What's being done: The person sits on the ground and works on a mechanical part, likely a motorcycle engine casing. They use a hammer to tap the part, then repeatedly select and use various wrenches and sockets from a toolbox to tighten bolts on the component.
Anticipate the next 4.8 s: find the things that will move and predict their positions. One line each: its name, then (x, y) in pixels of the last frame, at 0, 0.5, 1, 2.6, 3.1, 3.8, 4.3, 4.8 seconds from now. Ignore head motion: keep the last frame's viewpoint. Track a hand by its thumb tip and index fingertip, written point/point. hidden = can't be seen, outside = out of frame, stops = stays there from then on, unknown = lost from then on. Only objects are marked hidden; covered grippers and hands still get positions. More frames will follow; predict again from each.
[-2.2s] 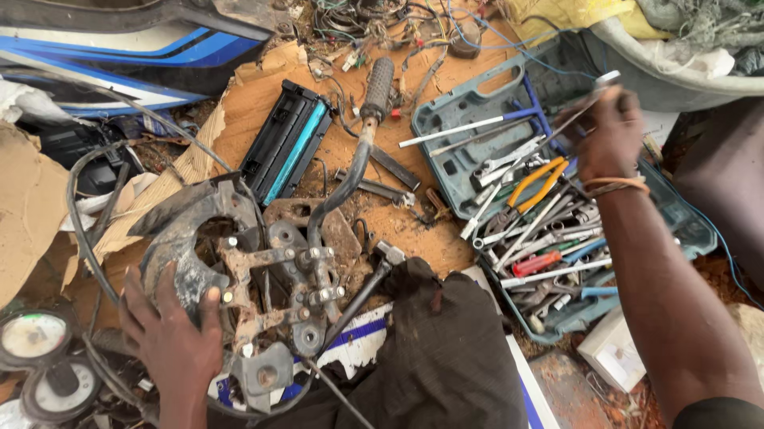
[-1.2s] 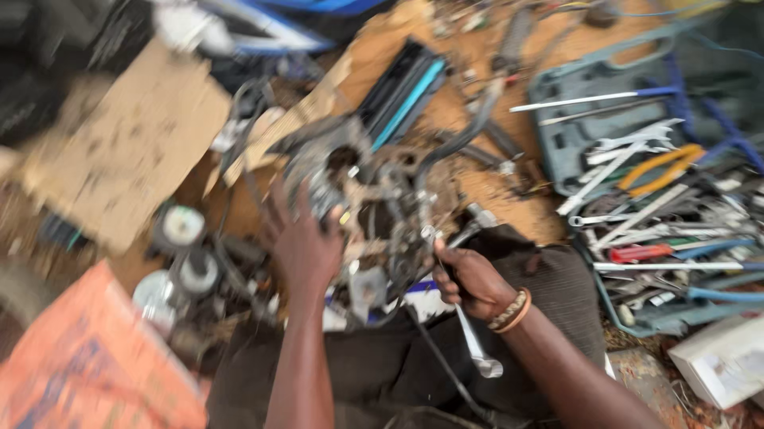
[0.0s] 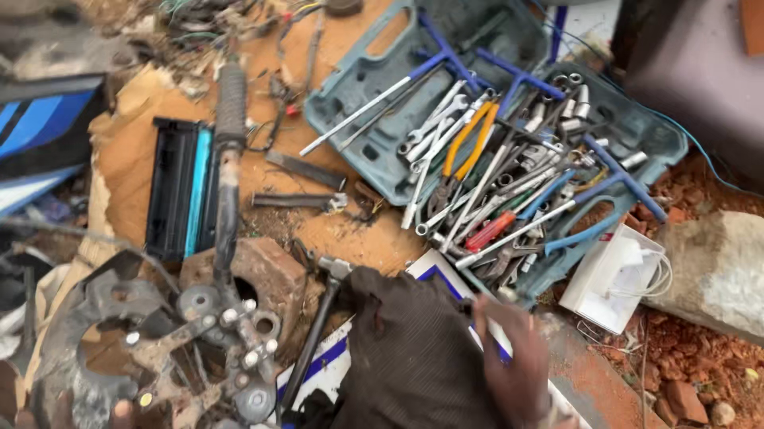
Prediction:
blue T-handle socket wrench: (556, 212) (556, 212) (556, 212) (570, 193) (551, 137) (416, 148) (352, 203) (364, 191)
motorcycle handlebar assembly with bracket: hidden hidden (168, 358) hidden (180, 353) (206, 346) stops
right hand: (474, 329)/(474, 314) (386, 367)/(376, 358) (473, 176)/(463, 168) (657, 128)/(653, 110) (652, 64)/(644, 57) (493, 75)/(491, 71) (402, 141)/(402, 116) (407, 129)/(404, 109)

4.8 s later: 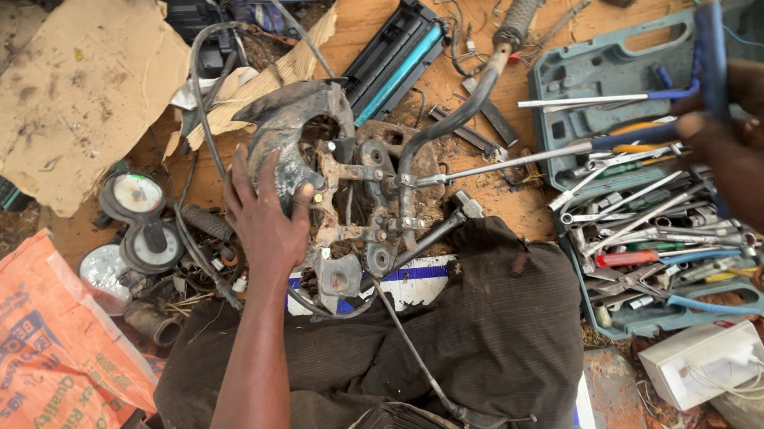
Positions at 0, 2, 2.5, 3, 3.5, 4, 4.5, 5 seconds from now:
blue T-handle socket wrench: (571, 150) (684, 172) stops
black T-handle socket wrench: (663, 209) (663, 209) (649, 213) (736, 162) (582, 149) (547, 149) (544, 141) (521, 140)
motorcycle handlebar assembly with bracket: (340, 200) hidden hidden (323, 185) (337, 198) stops
right hand: (689, 111)/(691, 95) (552, 135)/(613, 107) (674, 183)/(681, 182) outside (604, 127)/(625, 103) (593, 117)/(610, 90) (575, 124)/(591, 78) (545, 116)/(586, 118)

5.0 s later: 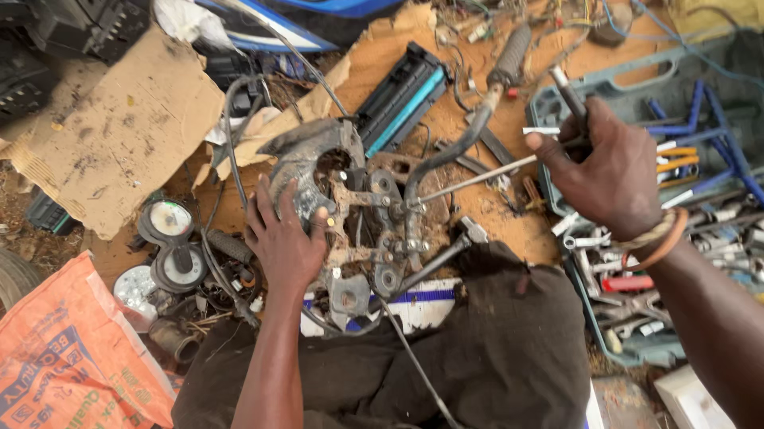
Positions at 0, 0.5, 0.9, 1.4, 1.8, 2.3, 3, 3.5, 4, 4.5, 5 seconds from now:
black T-handle socket wrench: (511, 167) (523, 177) (513, 165) (524, 174) (548, 156) (549, 163) (485, 157) (466, 160) (482, 159) (486, 166) (410, 161)
left hand: (325, 210)/(292, 181) (342, 219)/(306, 187) (338, 218)/(303, 186) (347, 214)/(311, 178) (352, 207)/(317, 173) (355, 211)/(319, 175) (169, 344)/(169, 316) (218, 424)/(225, 399) (222, 393)/(221, 371) (374, 248)/(379, 223) (418, 224)/(420, 199)
right hand: (538, 145)/(577, 147) (568, 139)/(590, 141) (617, 127)/(577, 158) (587, 142)/(627, 65) (584, 108)/(641, 92) (598, 123)/(644, 110) (494, 109)/outside (482, 117)/(511, 6) (487, 116)/(538, 41) (516, 105)/(553, 109) (409, 175)/(423, 190)

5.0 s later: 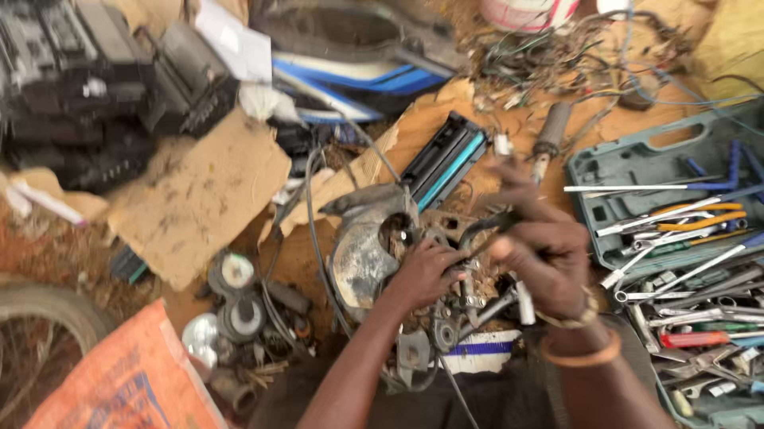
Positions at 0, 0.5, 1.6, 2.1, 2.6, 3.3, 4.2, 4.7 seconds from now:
black T-handle socket wrench: (497, 238) (567, 229) (566, 220) (577, 222) (570, 218) (563, 208) (574, 221) (595, 224)
right hand: (492, 248)/(500, 258) (601, 195)/(608, 196) (678, 216)/(634, 238) (604, 182)/(634, 161) (586, 182)/(631, 162) (648, 147)/(632, 127) (645, 185)/(645, 171) (629, 191)/(624, 165)

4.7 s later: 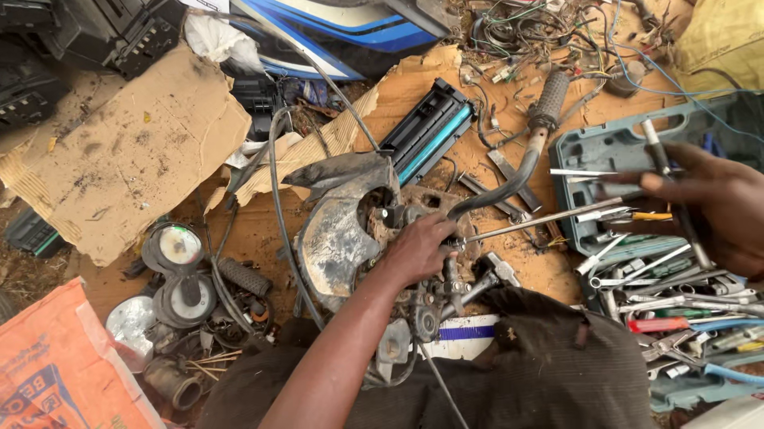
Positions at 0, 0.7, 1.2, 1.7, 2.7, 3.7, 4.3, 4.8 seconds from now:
black T-handle socket wrench: (591, 207) (588, 216) (585, 209) (583, 214) (583, 223) hidden (540, 233) (539, 227)
left hand: (454, 253)/(455, 235) (457, 253)/(459, 233) (452, 254)/(456, 238) (453, 254)/(455, 229) (691, 174)/(623, 184) (647, 182)/(610, 205) (683, 267)/(621, 250) (699, 243)/(658, 209)
right hand: (634, 173)/(626, 146) (670, 192)/(683, 150) (633, 177)/(648, 144) (683, 185)/(649, 201) (619, 232)/(625, 191) (642, 158)/(624, 179) (586, 136)/(579, 134) (567, 205)/(553, 186)

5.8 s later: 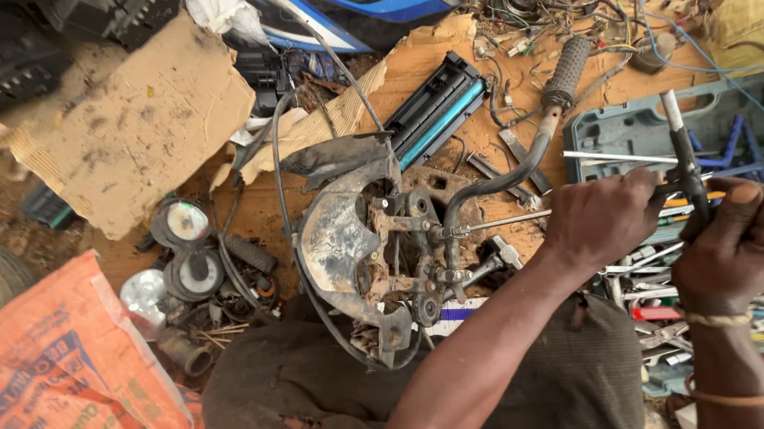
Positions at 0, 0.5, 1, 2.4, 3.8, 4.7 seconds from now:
black T-handle socket wrench: (543, 214) (518, 218) (608, 183) (542, 224) (512, 224) (552, 231)
left hand: (654, 193)/(644, 185) (645, 196)/(634, 159) (663, 144)/(612, 158) (643, 223)/(635, 220) (647, 193)/(657, 200) (702, 301)/(645, 251)
right hand: (749, 185)/(707, 191) (705, 199)/(673, 211) (629, 166)/(600, 184) (673, 236)/(679, 197) (680, 176)/(651, 171) (661, 129)/(650, 145)

